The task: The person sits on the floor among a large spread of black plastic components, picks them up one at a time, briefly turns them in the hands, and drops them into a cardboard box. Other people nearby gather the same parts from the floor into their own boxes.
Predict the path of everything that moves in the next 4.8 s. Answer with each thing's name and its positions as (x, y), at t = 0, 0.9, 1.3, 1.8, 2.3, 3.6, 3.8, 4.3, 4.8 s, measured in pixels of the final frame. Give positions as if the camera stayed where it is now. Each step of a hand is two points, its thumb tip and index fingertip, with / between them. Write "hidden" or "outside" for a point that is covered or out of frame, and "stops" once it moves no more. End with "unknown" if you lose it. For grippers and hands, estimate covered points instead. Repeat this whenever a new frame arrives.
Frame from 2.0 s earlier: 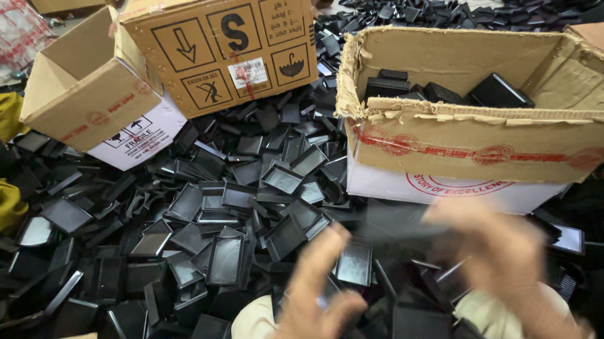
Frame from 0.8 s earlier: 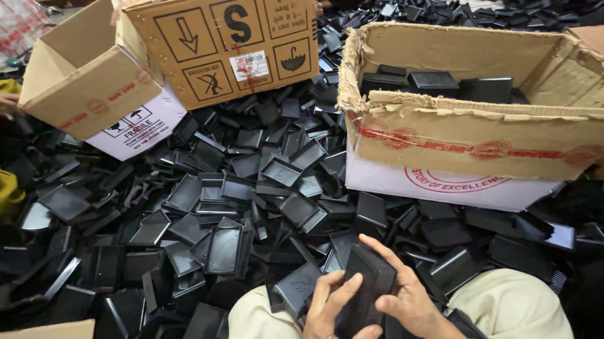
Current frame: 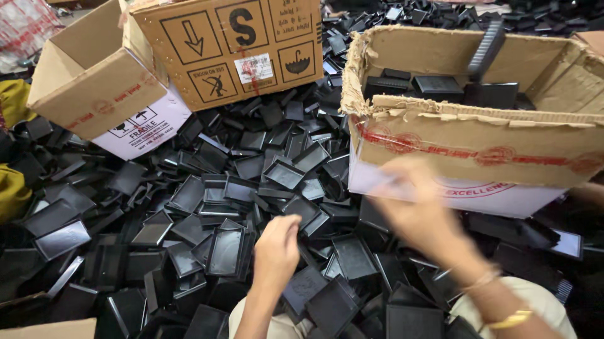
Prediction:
black plastic case: (486, 49) (492, 94) stops
black plastic case: hidden (309, 224) (339, 300) (354, 304) (445, 186) hidden hidden hidden hidden
black ribbed plastic case: hidden hidden hidden hidden hidden (366, 300) (366, 298) (369, 309) (372, 316)
left hand: (296, 229)/(298, 218) (266, 307)/(249, 281) outside/(317, 301) (354, 325)/(356, 304) (317, 297)/(304, 272) (327, 297)/(331, 281) (361, 322)/(349, 281) outside/(352, 295) (374, 336)/(379, 304)
right hand: (376, 191)/(390, 169) (312, 248)/(315, 196) (372, 318)/(350, 269) (377, 337)/(367, 275) (436, 207)/(454, 184) (396, 333)/(387, 259) outside/(377, 267) outside/(388, 265) outside/(387, 275)

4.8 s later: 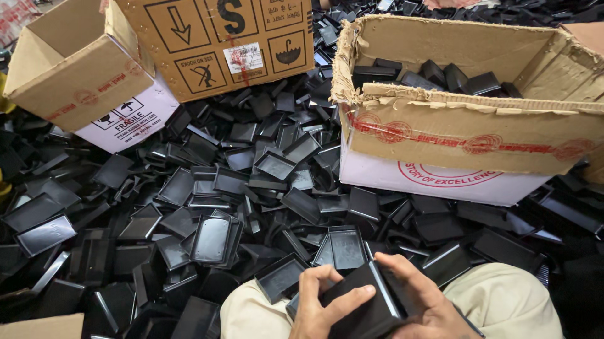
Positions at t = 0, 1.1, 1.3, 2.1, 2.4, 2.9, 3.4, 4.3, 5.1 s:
black ribbed plastic case: (363, 301) (380, 288) (486, 98) hidden hidden hidden hidden hidden hidden
black ribbed plastic case: hidden hidden hidden (394, 245) (404, 241) (382, 278) (393, 276) (507, 85) (507, 85)
black ribbed plastic case: hidden hidden hidden hidden hidden hidden hidden (258, 298) (364, 279)
left hand: (366, 321)/(370, 290) (361, 313)/(347, 278) (307, 275)/(291, 247) (278, 314)/(274, 285) (345, 271)/(331, 247) (373, 321)/(366, 275) (371, 301)/(364, 270) (275, 300)/(253, 270) (372, 320)/(349, 275)
right hand: outside/(378, 262) (402, 285)/(397, 259) (472, 157)/(503, 141) (395, 256)/(402, 216) (408, 253)/(421, 208) (416, 297)/(400, 244) (417, 285)/(410, 239) (352, 208)/(368, 196) (381, 321)/(373, 238)

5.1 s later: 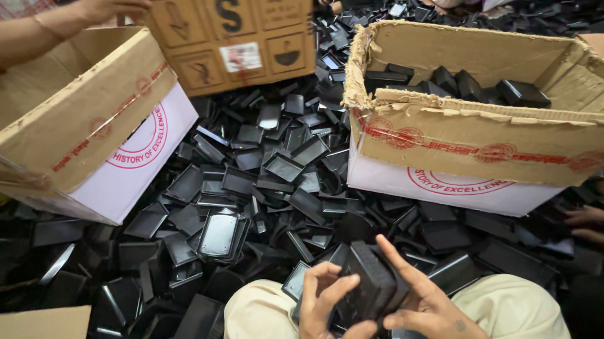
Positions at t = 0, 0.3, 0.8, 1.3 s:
black ribbed plastic case: (370, 284) (375, 297) (381, 282) (507, 81)
left hand: (377, 327)/(355, 279) outside/(363, 287) (366, 309)/(353, 272) (235, 237)/(201, 219)
right hand: (386, 328)/(380, 244) (391, 334)/(377, 251) (399, 282)/(391, 248) (345, 304)/(315, 277)

